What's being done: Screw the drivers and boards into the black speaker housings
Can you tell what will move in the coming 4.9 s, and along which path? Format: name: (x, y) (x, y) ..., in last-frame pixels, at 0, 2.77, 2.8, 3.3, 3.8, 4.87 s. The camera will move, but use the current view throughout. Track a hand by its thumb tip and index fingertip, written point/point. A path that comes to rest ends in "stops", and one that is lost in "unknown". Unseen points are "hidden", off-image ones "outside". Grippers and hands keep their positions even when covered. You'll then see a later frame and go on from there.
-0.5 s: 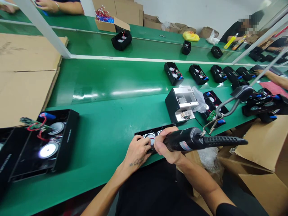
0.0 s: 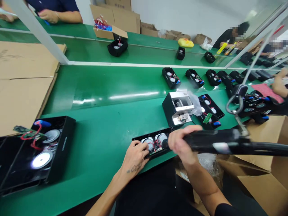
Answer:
black electric screwdriver: (205, 142) (173, 149) (174, 149) (192, 142) (216, 132) (198, 128)
black speaker housing with two drivers: (154, 144) (153, 141) (153, 141) (154, 142) (152, 138) (144, 147)
left hand: (148, 156)/(147, 156) (147, 154)/(149, 154) (147, 154)/(149, 155) (147, 154)/(148, 154) (149, 149)/(143, 149) (153, 153)/(153, 149)
right hand: (176, 138)/(183, 130) (145, 155)/(151, 151) (145, 155)/(152, 153) unknown

